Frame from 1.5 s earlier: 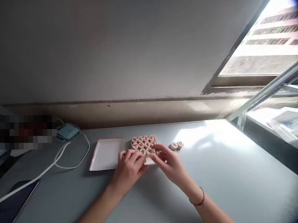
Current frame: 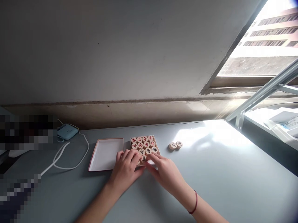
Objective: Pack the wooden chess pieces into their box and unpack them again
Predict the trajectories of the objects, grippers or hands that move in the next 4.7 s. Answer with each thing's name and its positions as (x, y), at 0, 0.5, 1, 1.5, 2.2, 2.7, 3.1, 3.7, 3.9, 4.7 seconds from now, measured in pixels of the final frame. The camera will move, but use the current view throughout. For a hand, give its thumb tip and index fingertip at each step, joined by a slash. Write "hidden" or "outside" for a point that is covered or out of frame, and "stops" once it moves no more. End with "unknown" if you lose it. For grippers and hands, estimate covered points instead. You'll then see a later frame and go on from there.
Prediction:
wooden chess piece, black character: (171, 148) (170, 149) (168, 145) (155, 154) (154, 161) hidden hidden hidden hidden hidden
wooden chess piece, black character: (173, 146) (172, 146) (171, 145) (165, 150) (161, 154) (153, 160) (151, 157) stops
wooden chess piece, black character: (178, 147) (178, 147) (178, 147) (178, 147) (178, 147) (178, 147) (177, 147) (154, 156) (152, 157) (156, 159)
wooden chess piece, black character: (179, 144) (179, 144) (179, 144) (179, 144) (179, 144) (179, 144) (178, 143) (162, 153) (165, 144) (162, 153)
left hand: (140, 163)/(141, 160) (143, 165)/(148, 159) (144, 161)/(150, 153) (150, 157)/(155, 153) (151, 165)/(152, 161) (150, 162)/(151, 155) (150, 163)/(151, 158) (151, 159)/(156, 153) (151, 158)/(154, 160) (154, 162)/(155, 155)
right hand: (149, 162)/(148, 165) (170, 147)/(165, 142) (167, 146)/(166, 146) (159, 147)/(158, 146) (160, 159)/(154, 156) (154, 160)/(153, 165) (178, 146)/(174, 140) (156, 155)/(155, 154) (163, 145)/(163, 143) (162, 157)/(157, 153)

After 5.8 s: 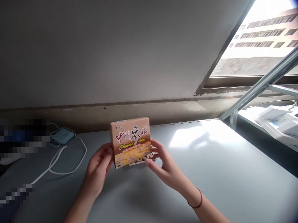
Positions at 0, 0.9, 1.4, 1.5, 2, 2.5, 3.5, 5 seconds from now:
Chinese chess box lid: (131, 142) (140, 149) (141, 148) (141, 148) (141, 148) (141, 148) (141, 148) (111, 147)
chess box base: (143, 159) hidden hidden hidden hidden hidden hidden (141, 149)
left hand: (113, 147)/(116, 144) (128, 157)/(128, 149) (122, 148)/(123, 153) (121, 146)/(120, 153) (120, 144)/(120, 149) (120, 146)/(120, 151) (122, 144)/(123, 138) (107, 144)/(105, 148)
right hand: (148, 158)/(148, 142) (153, 157)/(153, 153) (157, 143)/(158, 148) (157, 140)/(160, 147) (156, 139)/(158, 145) (156, 140)/(159, 146) (154, 137)/(157, 144) (153, 142)/(149, 139)

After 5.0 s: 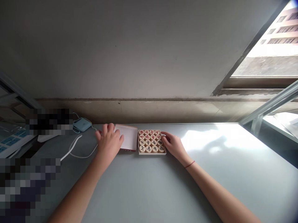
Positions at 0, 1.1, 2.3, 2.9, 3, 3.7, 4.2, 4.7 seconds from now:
Chinese chess box lid: (124, 138) (113, 149) stops
chess box base: (152, 142) (144, 149) stops
wooden chess piece, red character: hidden (135, 139) (165, 131) stops
left hand: (122, 134)/(119, 137) (134, 138)/(132, 139) (133, 137)/(133, 141) (134, 137)/(134, 140) (134, 137)/(135, 141) (142, 132)/(142, 132) (140, 134)/(141, 134) (140, 135)/(141, 135)
right hand: (164, 137)/(160, 134) (156, 143)/(153, 139) (166, 132)/(165, 132) (167, 131)/(166, 131) (168, 131)/(166, 131) (166, 130)/(164, 129) stops

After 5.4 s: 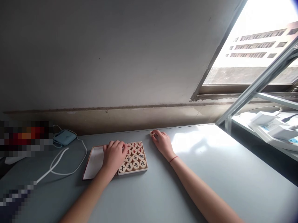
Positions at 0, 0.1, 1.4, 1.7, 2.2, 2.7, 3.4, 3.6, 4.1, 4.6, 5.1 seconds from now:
wooden chess piece, red character: hidden hidden (130, 140) (132, 141) (139, 148) (159, 132) stops
wooden chess piece, red character: hidden hidden hidden hidden hidden hidden hidden hidden hidden (140, 144) (163, 133)
wooden chess piece, red character: hidden hidden hidden hidden hidden hidden hidden hidden hidden (133, 147) (132, 141)
left hand: (125, 146)/(125, 150) (126, 146)/(125, 150) (129, 141)/(129, 140) (133, 145)/(132, 138) (137, 151)/(139, 145) (131, 146)/(134, 139) (130, 145)/(132, 140) (128, 145)/(130, 141) (134, 145)/(132, 151) (140, 146)/(138, 147) (134, 144)/(134, 139)
right hand: (154, 136)/(152, 133) (154, 136)/(152, 133) (159, 133)/(158, 134) (158, 134)/(157, 136) (138, 150)/(138, 147) (160, 135)/(159, 134) (160, 136)/(158, 134) (159, 136)/(158, 134) (145, 147)/(143, 144) (143, 152)/(139, 146) (164, 134)/(163, 135)

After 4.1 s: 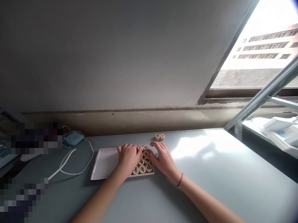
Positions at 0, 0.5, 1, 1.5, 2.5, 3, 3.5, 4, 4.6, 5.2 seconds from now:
wooden chess piece, red character: hidden (147, 147) (169, 136) (167, 138) stops
wooden chess piece, red character: hidden (140, 150) (138, 144) (145, 148) (166, 135) stops
wooden chess piece, red character: hidden hidden hidden hidden hidden hidden hidden hidden (149, 145) (163, 139)
left hand: (140, 147)/(137, 153) (146, 149)/(144, 150) (139, 147)/(140, 142) (145, 152)/(146, 145) (141, 150)/(143, 143) (140, 150)/(142, 144) (138, 149)/(140, 143) (138, 149)/(138, 152) (150, 146)/(149, 146) (151, 143)/(149, 142)
right hand: (151, 150)/(149, 147) (149, 155)/(145, 149) (169, 137)/(169, 138) (154, 148)/(154, 144) (168, 138)/(167, 138) (169, 139)/(167, 137) (168, 138)/(168, 135) (164, 140)/(162, 138) (153, 150)/(151, 145) (164, 143)/(162, 137)

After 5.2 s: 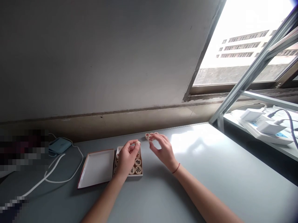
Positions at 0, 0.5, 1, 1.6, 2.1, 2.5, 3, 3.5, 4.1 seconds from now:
wooden chess piece, red character: (151, 139) (161, 137) (160, 137) (160, 137) (160, 137) (160, 137) (160, 137) (160, 137) hidden
wooden chess piece, red character: (138, 143) (132, 144) (143, 146) (162, 134) (161, 134) stops
wooden chess piece, red character: hidden hidden hidden (119, 157) (119, 157) (118, 157) (128, 152) (147, 145) (146, 142)
left hand: (139, 144)/(138, 143) (135, 145)/(134, 141) (142, 149)/(141, 144) (121, 147)/(122, 150) (119, 148)/(120, 151) (118, 150)/(118, 155) (129, 152)/(127, 153) (119, 152)/(118, 161) (118, 155)/(119, 160)
right hand: (153, 142)/(150, 137) (162, 137)/(162, 137) (146, 149)/(143, 145) (163, 138)/(161, 135) (162, 138)/(161, 135) (158, 138)/(156, 135) (136, 160)/(133, 153) (148, 145)/(149, 147) (147, 146)/(144, 144)

